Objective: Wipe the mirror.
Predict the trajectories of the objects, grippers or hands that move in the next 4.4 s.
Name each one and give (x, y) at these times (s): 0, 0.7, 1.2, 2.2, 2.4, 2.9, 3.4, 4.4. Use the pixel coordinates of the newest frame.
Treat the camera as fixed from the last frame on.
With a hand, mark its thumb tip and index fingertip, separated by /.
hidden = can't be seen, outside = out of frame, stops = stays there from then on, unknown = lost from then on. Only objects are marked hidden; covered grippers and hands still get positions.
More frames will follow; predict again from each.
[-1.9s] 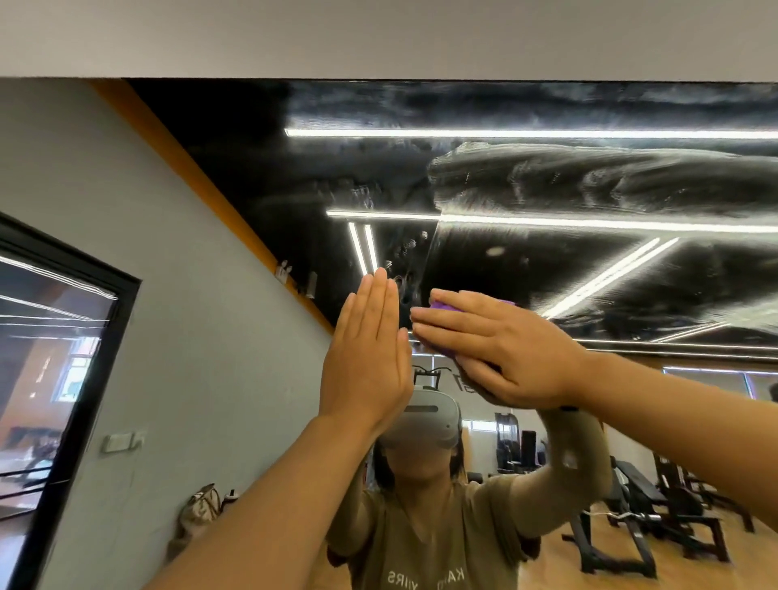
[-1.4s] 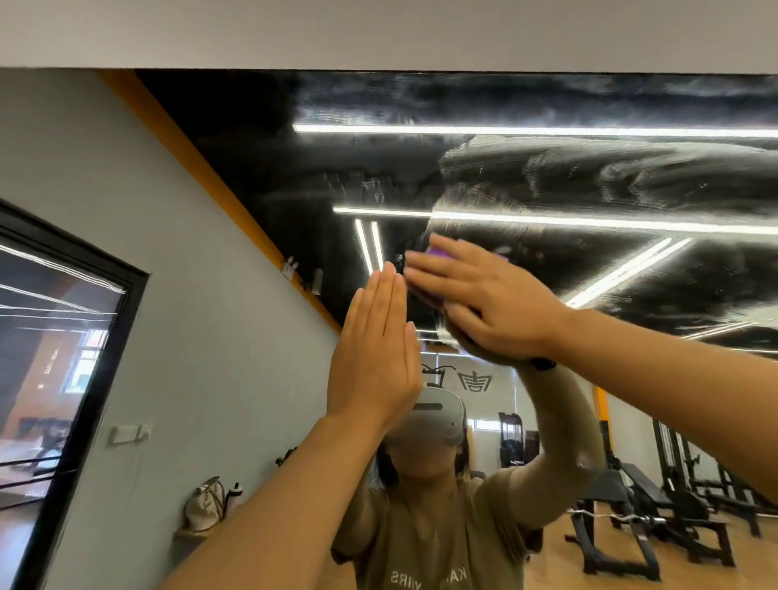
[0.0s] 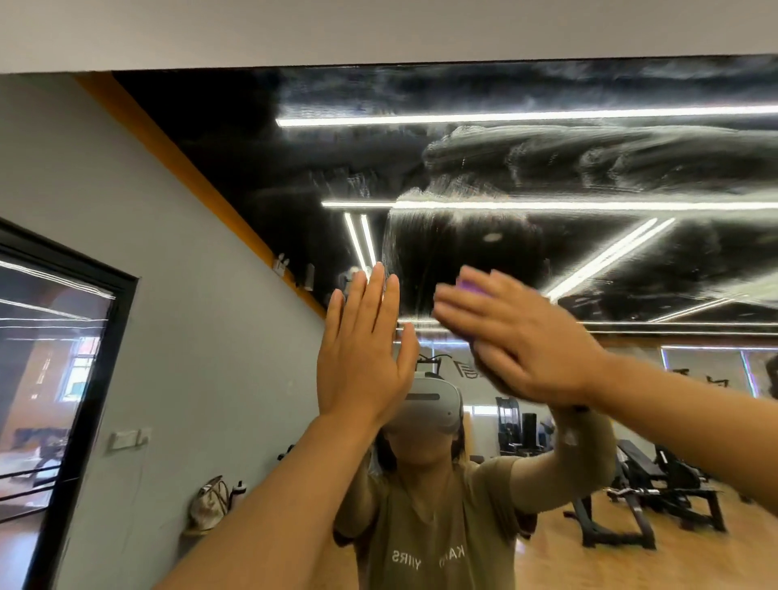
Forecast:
purple cleaning sponge: (480, 298) (542, 265) (584, 291) (640, 214) (635, 288) (621, 234) (642, 331) (719, 226)
left hand: (405, 323)/(388, 273) (469, 335)/(452, 285) (519, 346)/(498, 292) (573, 344)/(540, 288) (570, 342)/(537, 287) (583, 346)/(552, 287) (590, 349)/(563, 294) (645, 356)/(593, 297)
right hand: (471, 338)/(438, 301) (535, 296)/(508, 254) (583, 326)/(537, 295) (645, 229)/(612, 191) (622, 329)/(579, 287) (617, 252)/(581, 211) (623, 362)/(580, 322) (722, 241)/(686, 205)

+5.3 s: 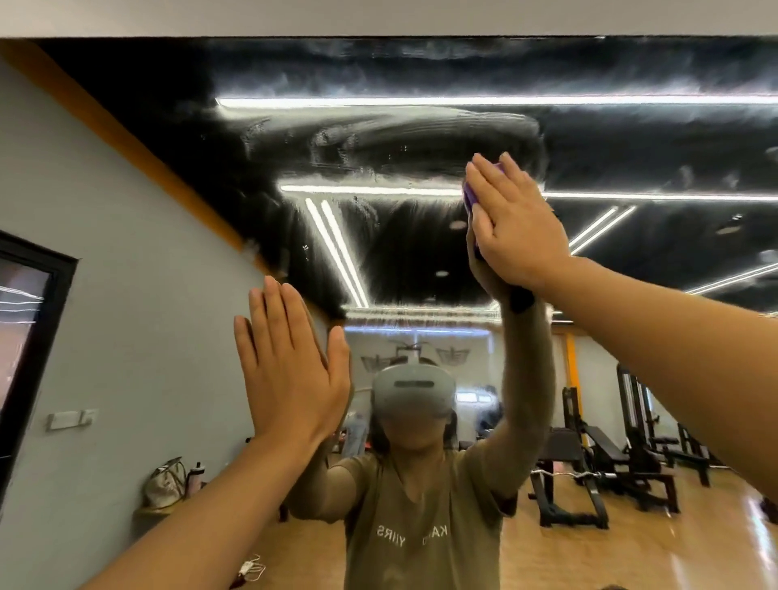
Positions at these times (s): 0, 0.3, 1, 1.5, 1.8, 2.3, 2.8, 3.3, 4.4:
purple cleaning sponge: (486, 197) (486, 383) (495, 273) (497, 478) (496, 302) (519, 512) (511, 338) (529, 536) (489, 417)
left hand: (334, 326)/(282, 282) (338, 331)/(290, 285) (349, 385)/(320, 324) (352, 439)/(326, 368) (352, 437)/(325, 368) (351, 438)/(326, 369) (352, 437)/(326, 370) (351, 437)/(327, 370) (352, 444)/(330, 374)
right hand: (476, 206)/(471, 166) (478, 431)/(446, 378) (478, 295)/(474, 249) (479, 526)/(450, 465) (485, 326)/(479, 280) (502, 549)/(492, 477) (494, 360)/(499, 309) (509, 576)/(505, 497) (476, 450)/(470, 387)

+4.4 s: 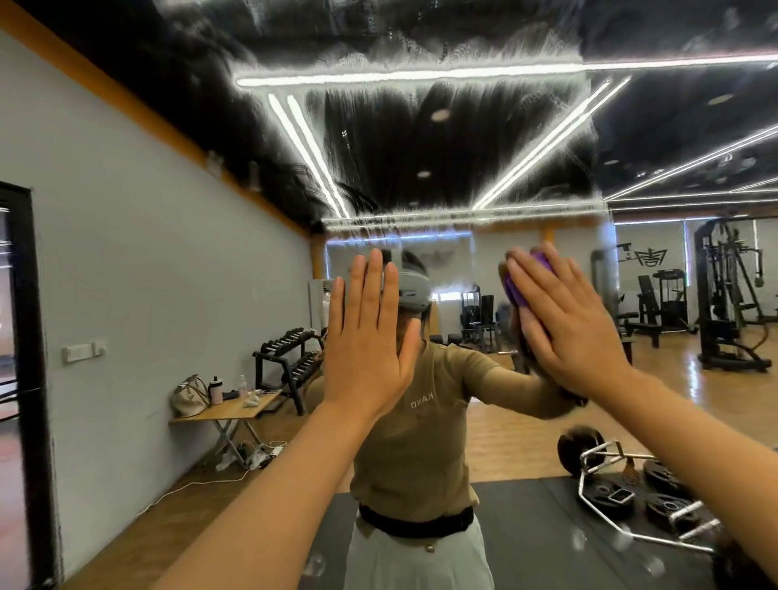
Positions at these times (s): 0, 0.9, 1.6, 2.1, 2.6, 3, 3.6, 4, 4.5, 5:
purple cleaning sponge: (530, 280) (489, 291) (469, 354) (445, 180) (416, 355) (372, 195) (357, 297) (334, 227) (313, 324) (274, 339)
left hand: (412, 315)/(385, 259) (377, 337)/(371, 281) (357, 346)/(354, 287) (350, 347)/(347, 288) (322, 357)/(321, 298) (310, 360)/(310, 300) (286, 366)/(285, 305) (285, 364)/(280, 303) (226, 366)/(218, 306) (201, 371)/(190, 309)
right hand: (520, 307)/(512, 257) (488, 323)/(453, 293) (466, 393)/(429, 363) (440, 200)/(424, 152) (421, 397)/(376, 381) (370, 218)/(341, 181) (363, 335)/(323, 319) (329, 254)/(304, 221) (318, 353)/(281, 339) (273, 380)/(233, 352)

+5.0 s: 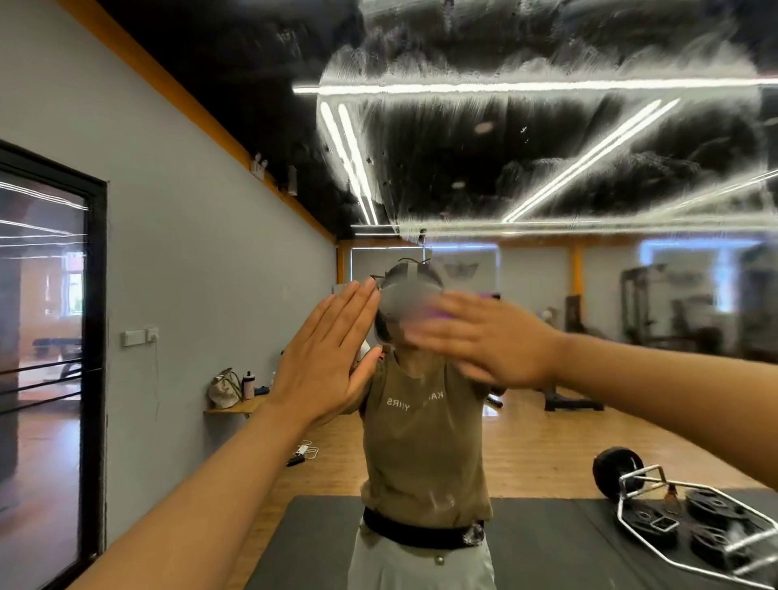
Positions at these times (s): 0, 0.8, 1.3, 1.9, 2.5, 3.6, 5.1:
purple cleaning sponge: (447, 316) (420, 293) (411, 261) (393, 363) (355, 178) (395, 386) (425, 302)
left hand: (377, 342)/(370, 284) (363, 348)/(355, 294) (353, 350)/(354, 297) (328, 363)/(322, 310) (321, 364)/(320, 314) (314, 385)/(303, 330) (334, 424)/(308, 366)
right hand: (445, 355)/(407, 327) (414, 330)/(386, 292) (408, 292)/(380, 263) (393, 405)/(356, 373) (343, 203)/(334, 160) (368, 415)/(358, 366) (416, 331)/(405, 283)

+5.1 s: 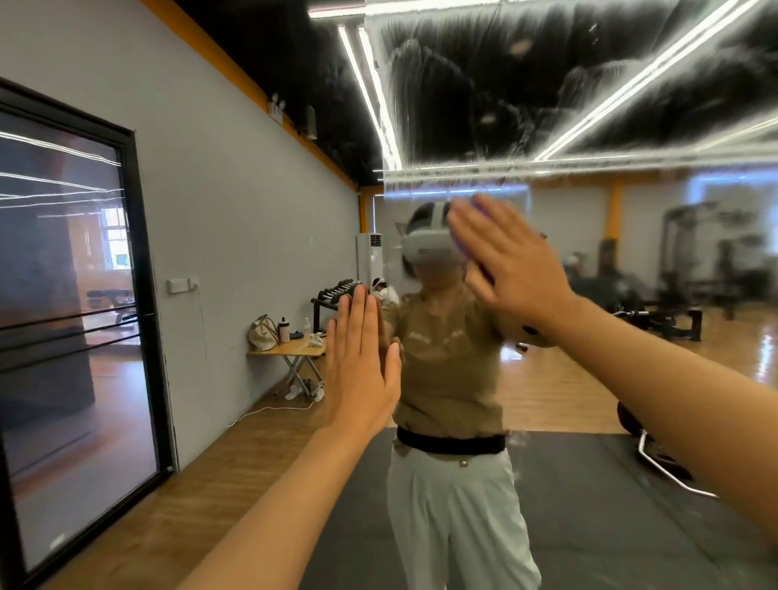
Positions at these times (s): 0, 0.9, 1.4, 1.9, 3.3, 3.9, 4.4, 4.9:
purple cleaning sponge: (478, 228) (541, 231) (554, 391) (651, 197) (735, 405) (763, 360) (771, 300) (763, 393)
left hand: (393, 341)/(366, 290) (448, 345)/(428, 300) (462, 334)/(439, 291) (526, 335)/(504, 285) (580, 338)/(533, 296) (578, 343)/(542, 303) (595, 371)/(565, 328) (588, 387)/(570, 342)
right hand: (468, 256)/(458, 209) (528, 257)/(525, 209) (538, 427)/(516, 385) (641, 222)/(644, 174) (729, 442)/(688, 407) (743, 391)/(743, 342) (752, 324)/(758, 274) (743, 414)/(747, 365)

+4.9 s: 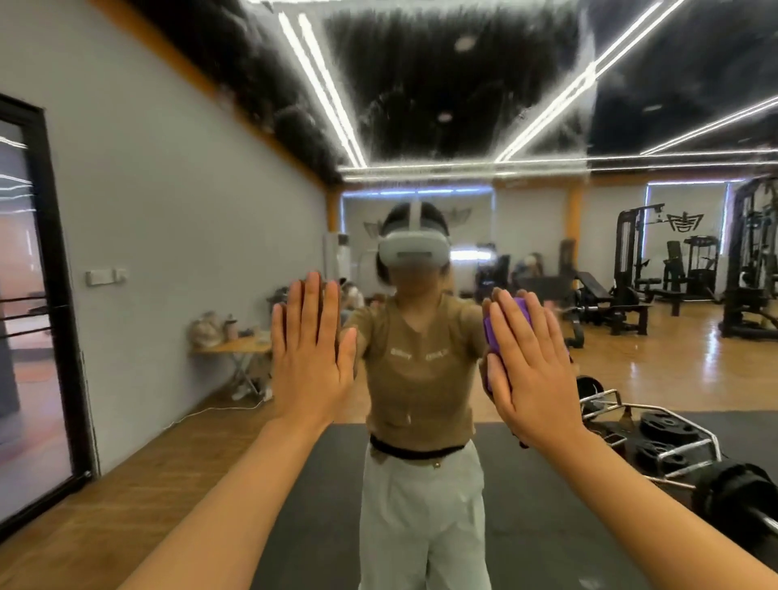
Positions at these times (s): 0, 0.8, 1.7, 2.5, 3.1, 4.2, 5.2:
purple cleaning sponge: (509, 326) (503, 349) (496, 363) (436, 380) (385, 460) (362, 414) (317, 365)
left hand: (347, 326)/(326, 279) (344, 340)/(323, 284) (345, 342)/(327, 285) (340, 366)/(330, 310) (313, 398)/(303, 344) (285, 459)/(270, 410) (239, 465)/(222, 418)
right hand: (492, 348)/(498, 299) (488, 370)/(492, 318) (481, 379)/(488, 328) (435, 398)/(418, 352) (382, 493)/(353, 461) (358, 441)/(332, 400) (311, 389)/(298, 331)

